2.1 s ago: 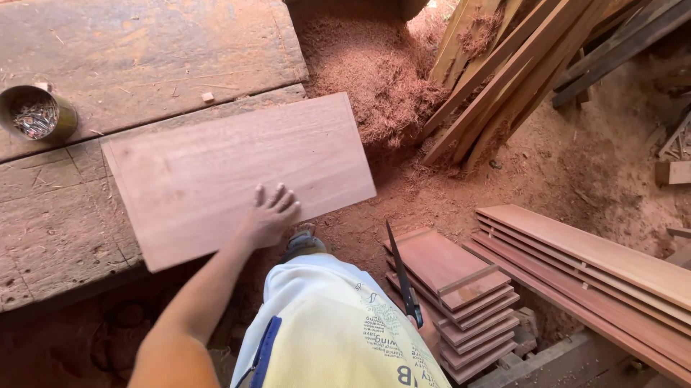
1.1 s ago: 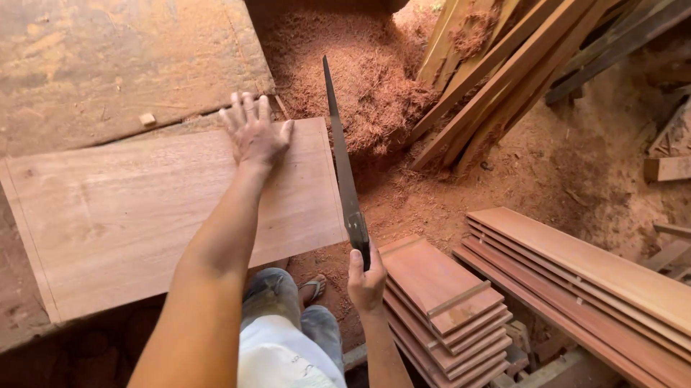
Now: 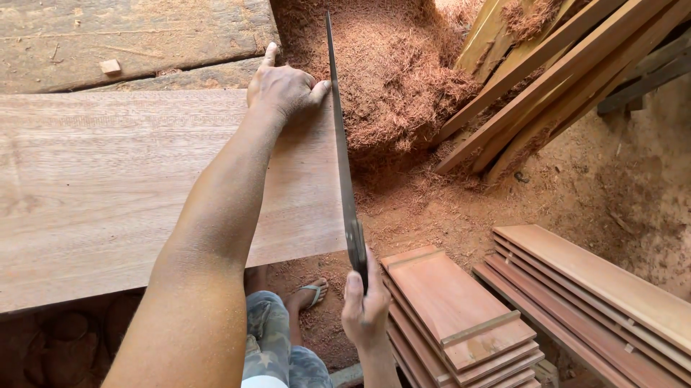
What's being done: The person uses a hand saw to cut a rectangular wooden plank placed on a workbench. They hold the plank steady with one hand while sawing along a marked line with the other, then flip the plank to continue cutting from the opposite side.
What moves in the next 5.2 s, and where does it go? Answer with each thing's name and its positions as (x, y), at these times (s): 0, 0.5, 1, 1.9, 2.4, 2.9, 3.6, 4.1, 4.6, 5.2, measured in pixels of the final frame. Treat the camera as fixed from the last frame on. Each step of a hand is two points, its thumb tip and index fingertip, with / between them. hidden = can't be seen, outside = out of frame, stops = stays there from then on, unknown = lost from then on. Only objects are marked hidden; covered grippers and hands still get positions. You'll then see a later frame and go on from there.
hand saw with black handle: (344, 175) (347, 189) (345, 164) (343, 156) (342, 151) (330, 104) (339, 107) (364, 206) (355, 177) (358, 174)
left hand: (328, 80)/(311, 95) (328, 81)/(311, 99) (328, 83)/(309, 100) (323, 82)/(309, 99) (320, 86)/(304, 101) (322, 89)/(304, 102) (298, 112)/(243, 65) stops
right hand: (356, 274)/(367, 245) (362, 282)/(368, 255) (362, 268)/(368, 243) (361, 260)/(365, 234) (361, 255)/(358, 240) (355, 185)/(351, 170) (363, 204)/(375, 174) (395, 327)/(392, 287) (377, 293)/(375, 261) (379, 291)/(381, 257)

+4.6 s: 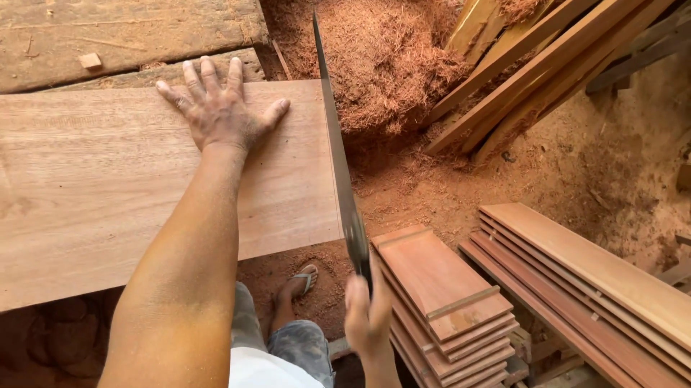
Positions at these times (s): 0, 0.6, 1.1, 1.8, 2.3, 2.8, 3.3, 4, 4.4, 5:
hand saw with black handle: (340, 167) (343, 165) (329, 77) (321, 60) (335, 144) (323, 63) (336, 149) (341, 181) (336, 126) (334, 104)
right hand: (358, 275)/(358, 246) (360, 273)/(363, 242) (345, 181)/(349, 156) (339, 150)/(347, 127) (353, 246)/(351, 220) (343, 153)/(345, 129) (351, 246)/(350, 219) (358, 269)/(360, 240) (349, 224)/(350, 196) (347, 192)/(345, 173)

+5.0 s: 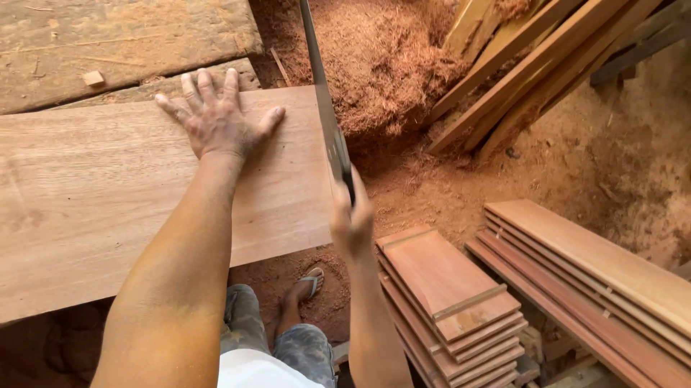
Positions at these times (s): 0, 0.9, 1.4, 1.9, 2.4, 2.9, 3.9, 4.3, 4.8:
hand saw with black handle: (326, 108) (349, 226) (329, 127) (323, 101) (342, 199) (341, 196) (330, 119) (346, 217) (334, 137)
right hand: (342, 192)/(341, 174) (366, 318)/(366, 290) (346, 213)/(348, 192) (341, 189)/(337, 168) (361, 288)/(363, 257) (360, 293)/(364, 265) (347, 198)/(345, 175) (364, 307)/(367, 278) (347, 215)/(345, 189)

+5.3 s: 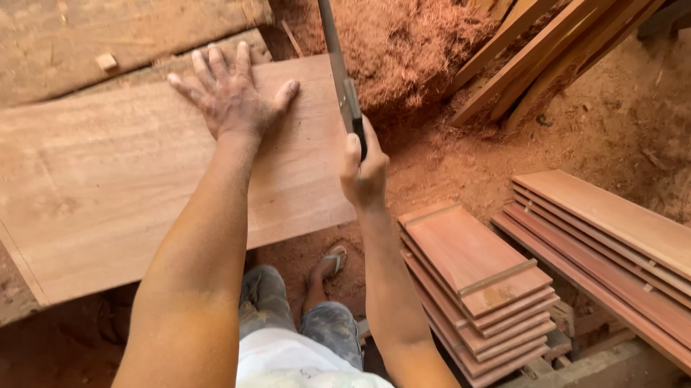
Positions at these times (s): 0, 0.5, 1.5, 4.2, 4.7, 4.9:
hand saw with black handle: (337, 59) (338, 82) (363, 201) (366, 226) (365, 220) (353, 179)
right hand: (356, 143)/(357, 119) (356, 165)/(358, 141) (378, 280)/(381, 254) (389, 320)/(394, 295) (386, 314)/(392, 290) (374, 269)/(377, 245)

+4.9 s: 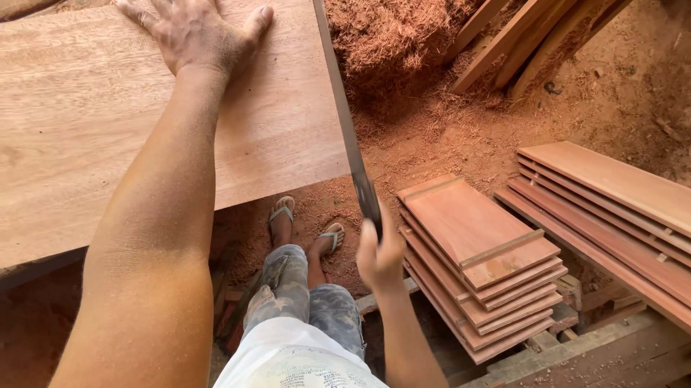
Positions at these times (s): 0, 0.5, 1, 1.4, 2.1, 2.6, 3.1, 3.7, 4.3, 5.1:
wide rectangular wooden plank: (142, 110) (142, 110) (142, 110) (142, 110) (142, 110) (142, 110) (142, 110) (142, 110) (142, 110) (103, 110)
hand saw with black handle: (347, 124) (357, 166) (356, 165) (336, 69) (337, 61) (344, 112) (350, 138) (339, 69) (333, 34) (343, 42)
left hand: (270, 12)/outside (273, 9)/outside (271, 9)/outside (268, 7)/outside (276, 9)/outside (276, 9)/outside (276, 3)/outside (280, 5)/outside (279, 9)/outside (224, 37)/outside
right hand: (371, 225)/(375, 200) (381, 261)/(386, 234) (378, 261)/(385, 235) (358, 159)/(364, 133) (360, 164)/(362, 139) (366, 196)/(368, 171) (371, 226)/(375, 199) (361, 166)/(365, 138) (356, 129)/(358, 107) (354, 157)/(364, 131)

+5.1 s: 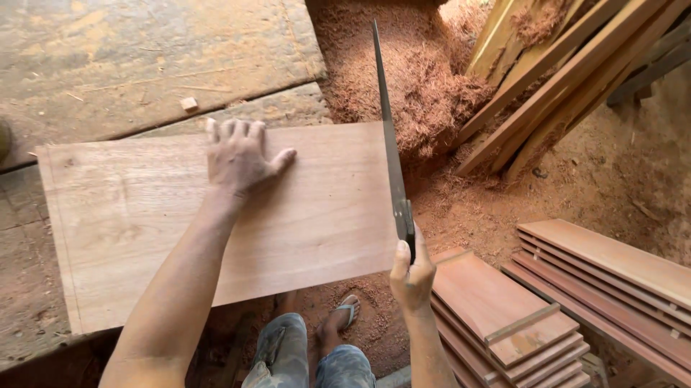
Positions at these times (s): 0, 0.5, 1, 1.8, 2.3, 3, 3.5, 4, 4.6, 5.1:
wide rectangular wooden plank: (221, 219) (190, 202) (187, 219) (212, 222) (186, 214) (177, 200) (181, 208) (202, 193) (196, 213) (180, 193)
hand saw with black handle: (393, 156) (390, 160) (489, 224) (427, 214) (398, 177) (394, 150) (379, 148) (399, 190) (399, 212) (380, 136)
left hand: (296, 151)/(259, 125) (288, 147)/(251, 137) (257, 185)/(219, 186) (244, 141)/(215, 151) (234, 139)/(201, 148) (240, 126)/(209, 133) (267, 141)/(242, 128) (332, 142)/(293, 103) (328, 206)/(288, 155) (80, 252)/(4, 264)
right hand: (405, 243)/(411, 222) (400, 273)/(408, 248) (488, 321)/(472, 331) (424, 284)/(423, 275) (382, 231)/(405, 219) (382, 218)/(400, 203) (378, 205)/(389, 187) (413, 279)/(425, 255) (389, 262)/(405, 242) (374, 195)/(392, 174)

